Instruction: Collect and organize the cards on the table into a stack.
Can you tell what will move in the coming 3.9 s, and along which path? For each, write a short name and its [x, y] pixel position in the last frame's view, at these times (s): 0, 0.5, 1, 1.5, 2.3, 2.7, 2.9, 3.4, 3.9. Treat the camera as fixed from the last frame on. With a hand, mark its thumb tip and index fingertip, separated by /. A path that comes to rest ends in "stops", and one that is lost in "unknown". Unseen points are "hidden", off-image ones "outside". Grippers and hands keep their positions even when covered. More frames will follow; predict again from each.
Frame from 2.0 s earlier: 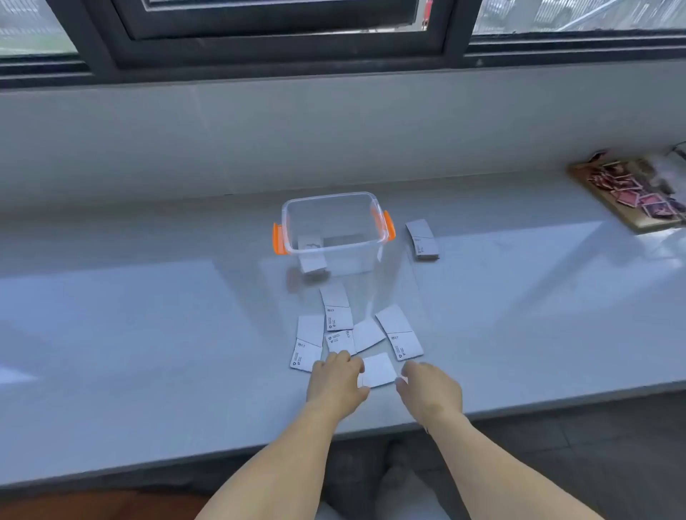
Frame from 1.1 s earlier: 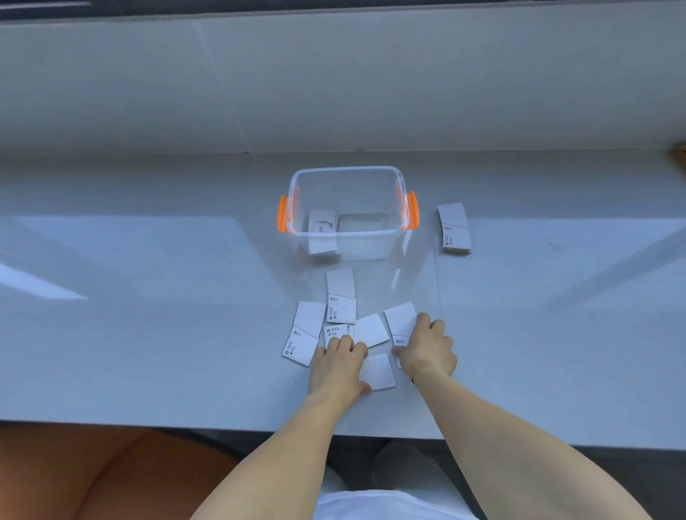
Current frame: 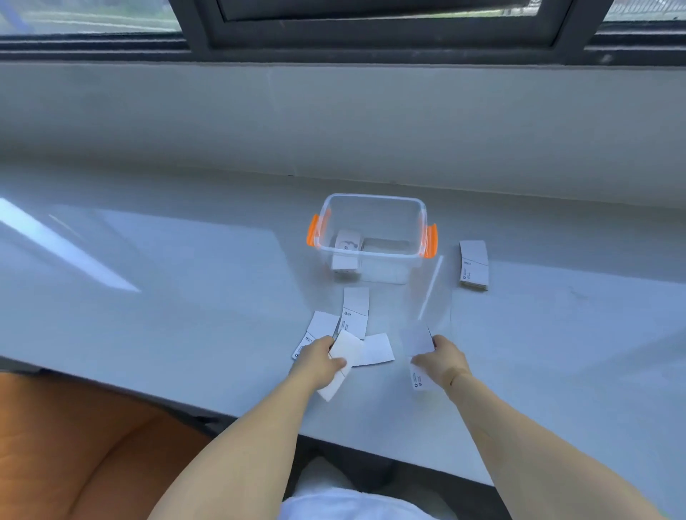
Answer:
white card: [341, 363] [317, 342] [319, 338] [321, 332] [313, 341] [345, 347] [355, 356] [373, 356] [355, 353]
white card: [421, 356] [366, 319] [352, 312] [352, 312] [367, 313] [398, 344] [411, 368] [419, 387] [400, 362]
left hand: [341, 359]/[338, 355] [318, 337]/[309, 333] [315, 338]/[305, 330] [320, 338]/[303, 330] [309, 334]/[304, 324] [345, 348]/[352, 328] [354, 356]/[363, 331] [353, 350]/[357, 340] [359, 351]/[352, 337]
right hand: [419, 359]/[421, 354] [359, 322]/[368, 321] [348, 316]/[359, 313] [352, 320]/[375, 311] [368, 318]/[379, 312] [395, 348]/[405, 341] [407, 372]/[417, 367] [416, 389]/[427, 385] [397, 366]/[407, 351]

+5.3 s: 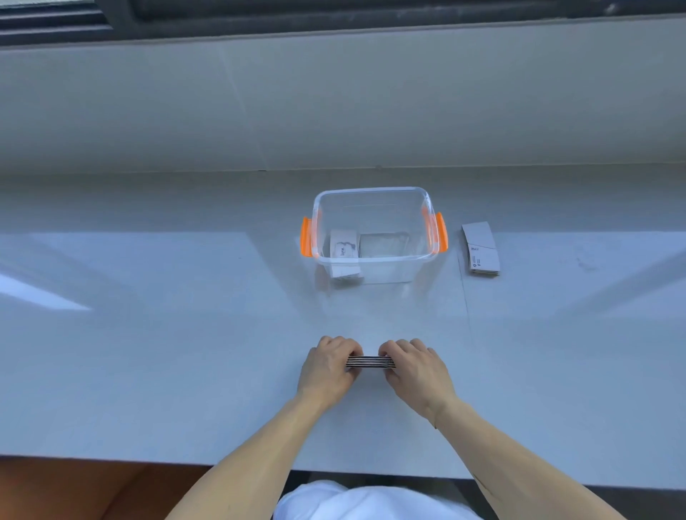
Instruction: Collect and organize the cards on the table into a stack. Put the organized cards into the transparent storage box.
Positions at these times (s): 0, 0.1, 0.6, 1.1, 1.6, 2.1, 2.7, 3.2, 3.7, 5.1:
stack of white cards: [370, 362] [372, 361] [373, 357] [372, 359] [376, 359] [381, 365] [403, 351] [452, 333] [494, 307] [484, 245]
left hand: [358, 361]/[359, 355] [358, 361]/[358, 356] [317, 368]/[299, 328] [355, 372]/[337, 337] [363, 375]/[365, 347] [358, 370]/[359, 356] [379, 341]/[378, 336] [443, 335]/[439, 326] [487, 309]/[484, 302] [473, 244]/[480, 242]
right hand: [391, 364]/[384, 354] [387, 365]/[390, 354] [387, 363]/[397, 354] [386, 364]/[397, 355] [389, 366]/[397, 356] [402, 370]/[402, 360] [403, 376]/[407, 366] [458, 347]/[455, 348] [510, 309]/[505, 314] [497, 247]/[497, 250]

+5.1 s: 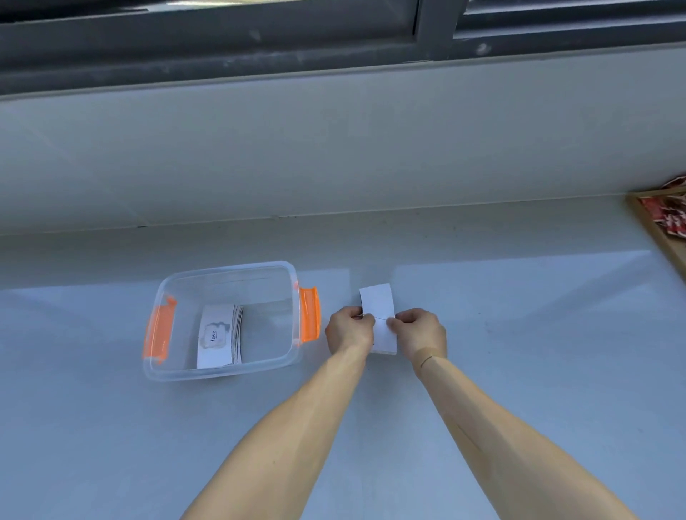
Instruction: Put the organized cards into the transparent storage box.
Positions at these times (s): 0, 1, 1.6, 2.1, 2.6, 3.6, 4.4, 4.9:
stack of white cards: [378, 317] [381, 378] [264, 482] [228, 493] [223, 492] [231, 481] [241, 491] [243, 484]
left hand: [365, 318]/[371, 316] [376, 396]/[356, 366] [251, 499]/[254, 470] [206, 506]/[211, 479] [210, 516]/[215, 459] [160, 493]/[181, 449] [217, 507]/[229, 459] [218, 503]/[230, 452]
right hand: [393, 319]/[396, 319] [385, 397]/[387, 369] [284, 488]/[269, 463] [242, 505]/[243, 475] [230, 507]/[245, 477] [233, 501]/[249, 471] [241, 515]/[253, 457] outside/[266, 460]

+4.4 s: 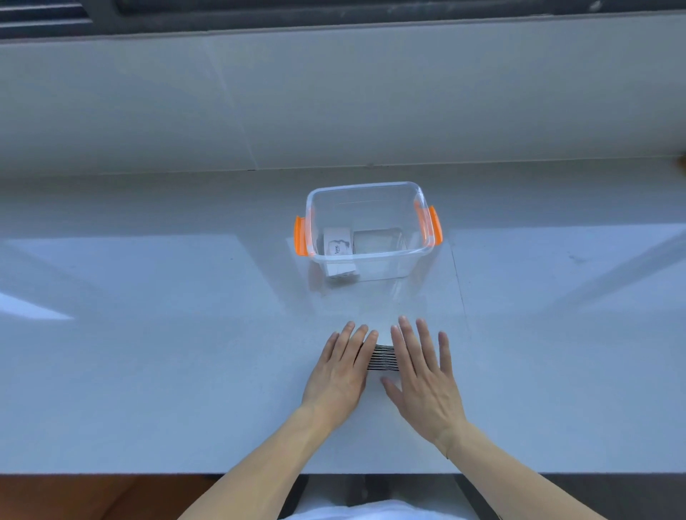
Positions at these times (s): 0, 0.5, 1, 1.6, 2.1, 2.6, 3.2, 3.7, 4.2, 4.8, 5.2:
stack of white cards: [383, 358] [382, 355] [387, 353] [385, 354] [374, 356] [369, 355] [370, 344] [396, 254] [431, 196] [391, 194] [395, 219]
left hand: [357, 375]/[368, 337] [356, 374]/[365, 334] [352, 363]/[365, 325] [347, 365]/[367, 327] [347, 369]/[350, 349] [343, 367]/[342, 347] [350, 353]/[353, 334] [395, 269]/[399, 265] [426, 201]/[439, 206] [391, 191]/[395, 200] [392, 215]/[393, 218]
right hand: [387, 375]/[398, 327] [392, 381]/[408, 332] [406, 388]/[423, 339] [391, 368]/[391, 342] [390, 369]/[391, 348] [387, 367]/[389, 349] [382, 375]/[387, 350] [390, 278]/[397, 250] [435, 202]/[430, 204] [415, 174]/[412, 185] [420, 194]/[413, 188]

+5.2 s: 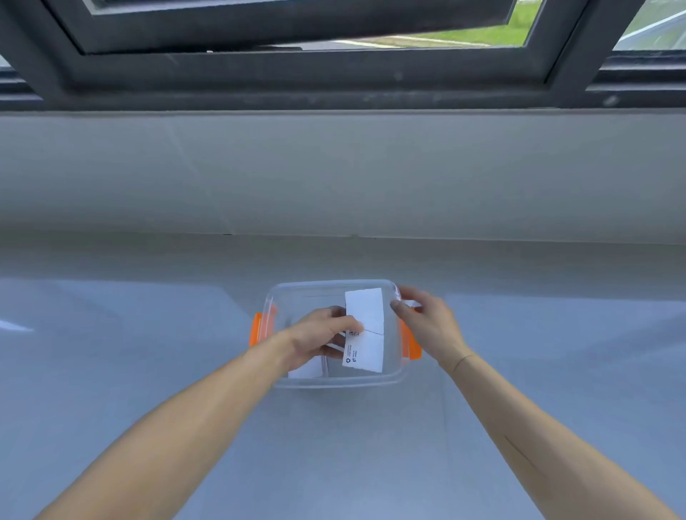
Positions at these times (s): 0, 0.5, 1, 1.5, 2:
stack of white cards: [364, 329] [371, 343] stops
left hand: [361, 327]/[364, 325] [369, 344]/[368, 347] [361, 342]/[359, 342] [364, 344]/[359, 345] [356, 342]/[350, 345]
right hand: [395, 302]/[390, 290] [395, 301]/[390, 289] [395, 300]/[389, 289] [396, 300]/[392, 288] [412, 300]/[417, 286]

